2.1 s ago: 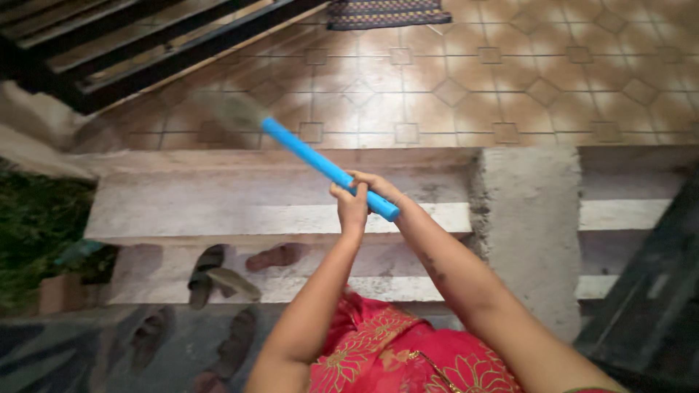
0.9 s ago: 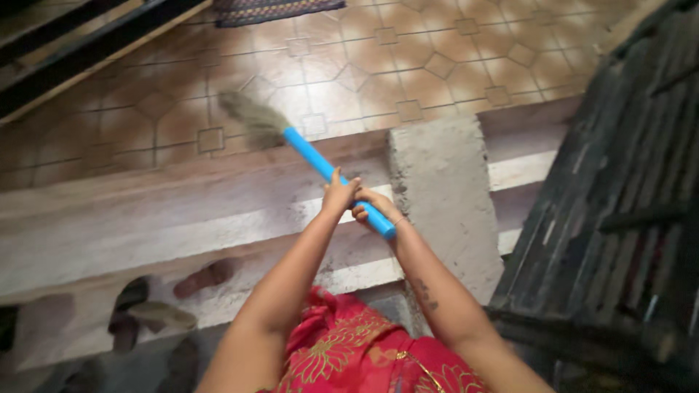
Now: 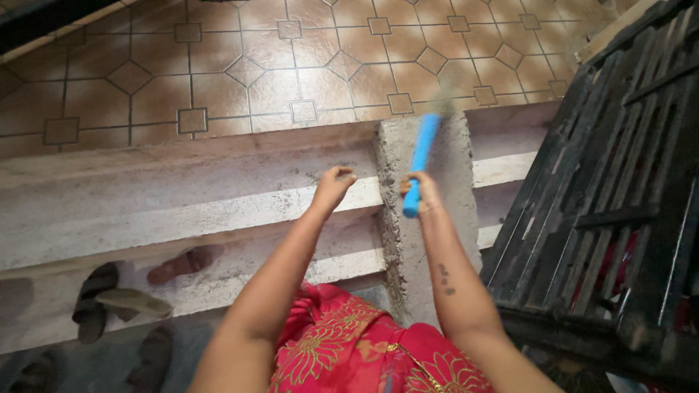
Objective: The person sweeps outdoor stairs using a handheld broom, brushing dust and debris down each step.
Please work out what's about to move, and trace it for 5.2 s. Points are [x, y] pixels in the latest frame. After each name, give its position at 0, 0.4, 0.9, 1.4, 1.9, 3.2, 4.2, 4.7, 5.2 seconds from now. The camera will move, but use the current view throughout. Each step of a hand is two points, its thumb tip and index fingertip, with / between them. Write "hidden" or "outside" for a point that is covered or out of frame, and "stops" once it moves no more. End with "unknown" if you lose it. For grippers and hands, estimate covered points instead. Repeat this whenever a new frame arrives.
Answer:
grass broom with blue handle: [426, 140] [285, 141] [413, 118] [216, 165] [251, 105] [54, 154] [432, 140] [318, 146] [203, 146]
left hand: [354, 177]/[350, 171] [343, 171]/[322, 153] [338, 184]/[336, 177] [276, 188]/[256, 184] [203, 168]/[207, 162] [156, 183]/[118, 181] [290, 165]/[286, 154] [313, 179]/[311, 181] [266, 164]/[274, 167]
right hand: [409, 172]/[411, 176] [346, 185]/[347, 192] [408, 149]/[409, 153] [244, 209]/[248, 215] [283, 143]/[284, 147] [146, 202]/[142, 185] [388, 145]/[389, 146] [304, 192]/[310, 184] [268, 194]/[260, 182]

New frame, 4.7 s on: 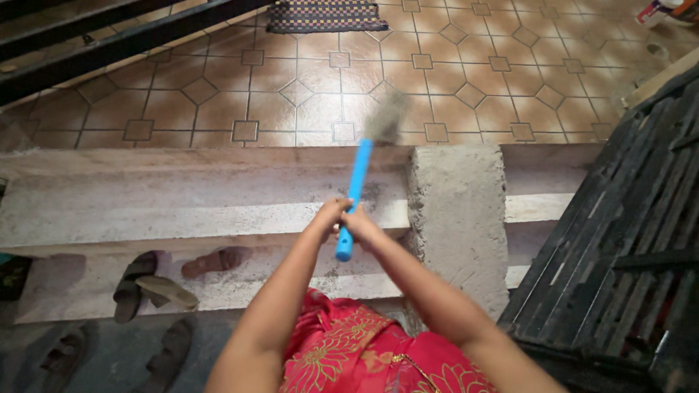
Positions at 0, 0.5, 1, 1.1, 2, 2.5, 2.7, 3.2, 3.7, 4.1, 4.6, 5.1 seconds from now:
grass broom with blue handle: [360, 170] [250, 161] [223, 166] [189, 170] [262, 145] [136, 106] [198, 76] [187, 98] [131, 94] [79, 115] outside [22, 153]
left hand: [352, 203]/[349, 205] [307, 184]/[314, 188] [258, 186]/[263, 191] [238, 186]/[241, 191] [172, 172]/[180, 167] [184, 151]/[188, 149] [198, 142]/[202, 141] [166, 135]/[169, 134] [144, 142]/[149, 142] [70, 170]/[78, 168] [52, 160]/[67, 163] [111, 154]/[99, 148]
right hand: [341, 215]/[348, 207] [305, 215]/[299, 201] [242, 201]/[242, 202] [219, 204]/[219, 203] [256, 192]/[260, 193] [185, 163]/[187, 147] [220, 126]/[223, 126] [194, 146]/[199, 140] [181, 129]/[179, 124] [111, 163]/[117, 151] [32, 183]/[35, 182] [67, 180]/[77, 181]

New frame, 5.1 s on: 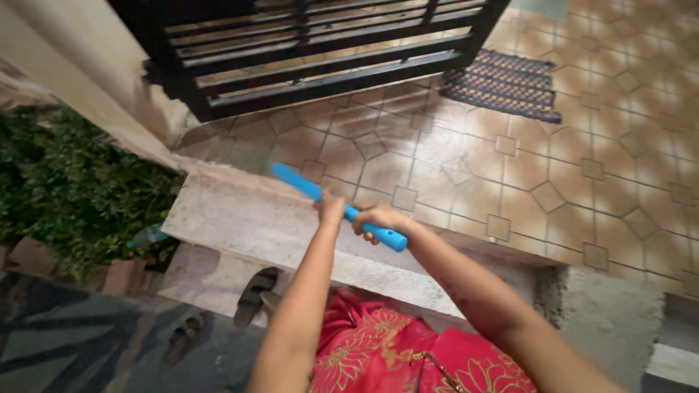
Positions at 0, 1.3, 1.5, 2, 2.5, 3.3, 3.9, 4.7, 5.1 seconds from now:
grass broom with blue handle: [304, 186] [377, 139] [443, 130] [581, 211] [394, 220] [582, 262] [584, 301] [623, 345] [548, 322]
left hand: [347, 194]/[335, 185] [391, 184]/[384, 182] [413, 185]/[410, 183] [420, 209]/[418, 209] [409, 243]/[408, 240] [526, 311]/[524, 298] [605, 361]/[576, 337] outside [545, 373]/[540, 359]
right hand: [354, 222]/[349, 221] [420, 192]/[408, 176] [459, 185]/[461, 170] [531, 224]/[530, 228] [400, 287]/[412, 257] [561, 315]/[560, 306] outside/[627, 365] [591, 341]/[582, 344] [517, 326]/[509, 332]

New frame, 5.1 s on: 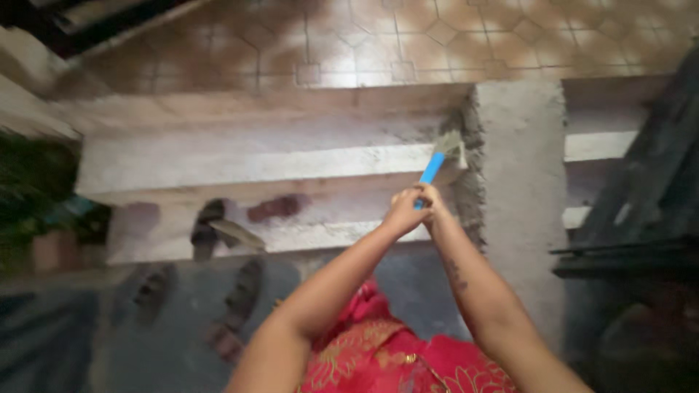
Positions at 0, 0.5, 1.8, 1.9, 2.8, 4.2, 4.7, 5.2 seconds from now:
grass broom with blue handle: [434, 167] [223, 184] [66, 222] [10, 241] [219, 79] [80, 61] [68, 26] [126, 28]
left hand: [431, 211]/[427, 201] [248, 201]/[238, 199] [84, 249]/[93, 242] [59, 257]/[59, 244] [127, 176]/[137, 165] [117, 123]/[122, 122] [119, 109]/[122, 111] [188, 44]/[190, 46]
right hand: [412, 180]/[406, 188] [239, 206]/[235, 218] [89, 256]/[97, 237] [63, 262]/[65, 244] [210, 123]/[215, 119] [110, 89]/[116, 91] [133, 70]/[140, 74] [192, 43]/[199, 53]

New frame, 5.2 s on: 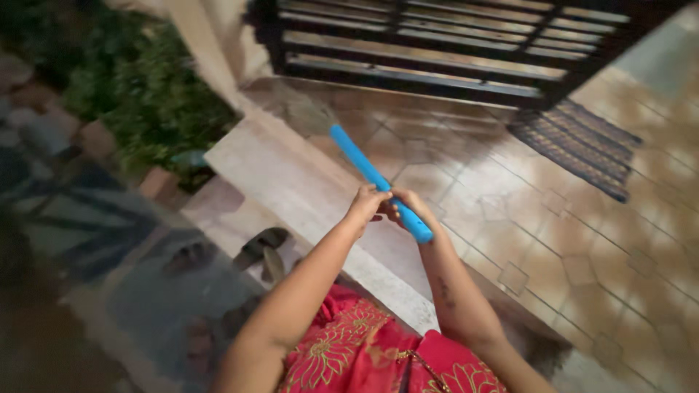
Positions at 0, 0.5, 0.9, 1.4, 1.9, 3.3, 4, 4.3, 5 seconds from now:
grass broom with blue handle: [356, 156] [565, 222] [474, 187] [335, 142] [519, 163] [462, 190] [462, 173] [525, 226] [398, 187]
left hand: [389, 194]/[387, 191] [448, 218]/[448, 218] [412, 202]/[413, 201] [379, 175]/[364, 162] [444, 182]/[452, 178] [425, 242]/[454, 218] [490, 274]/[532, 264] [522, 279]/[546, 261] [440, 294]/[445, 291]
right hand: [391, 189]/[389, 198] [538, 236]/[535, 239] [451, 216]/[454, 215] [376, 212]/[374, 181] [487, 205]/[494, 200] [446, 215]/[442, 218] [459, 231]/[463, 231] [523, 244]/[503, 242] [401, 224]/[400, 210]

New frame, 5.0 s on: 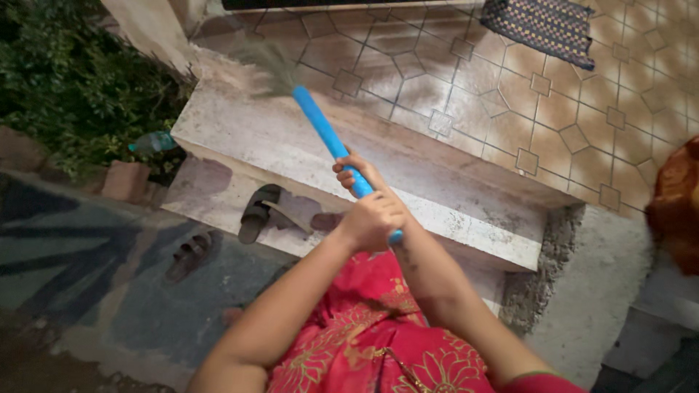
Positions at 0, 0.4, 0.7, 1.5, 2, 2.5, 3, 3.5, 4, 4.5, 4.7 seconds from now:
grass broom with blue handle: [320, 122] [422, 107] [407, 138] [429, 114] [417, 118] [334, 83] [396, 125] [404, 120] [511, 212] [379, 186] [390, 166]
left hand: [392, 226]/[395, 223] [428, 175]/[432, 170] [386, 177]/[386, 169] [426, 213]/[437, 184] [356, 166]/[358, 159] [325, 153]/[322, 141] [320, 164]/[319, 155] [391, 175]/[390, 180] [407, 199]/[403, 203] [397, 216]/[391, 213] [396, 213]/[392, 214]
right hand: [341, 161]/[337, 147] [435, 144]/[433, 127] [383, 159]/[393, 139] [428, 148]/[424, 154] [392, 162]/[395, 162] [355, 156]/[363, 134] [378, 160]/[379, 162] [416, 183]/[414, 166] [487, 214]/[484, 218] [400, 214]/[391, 211] [408, 215]/[402, 206]

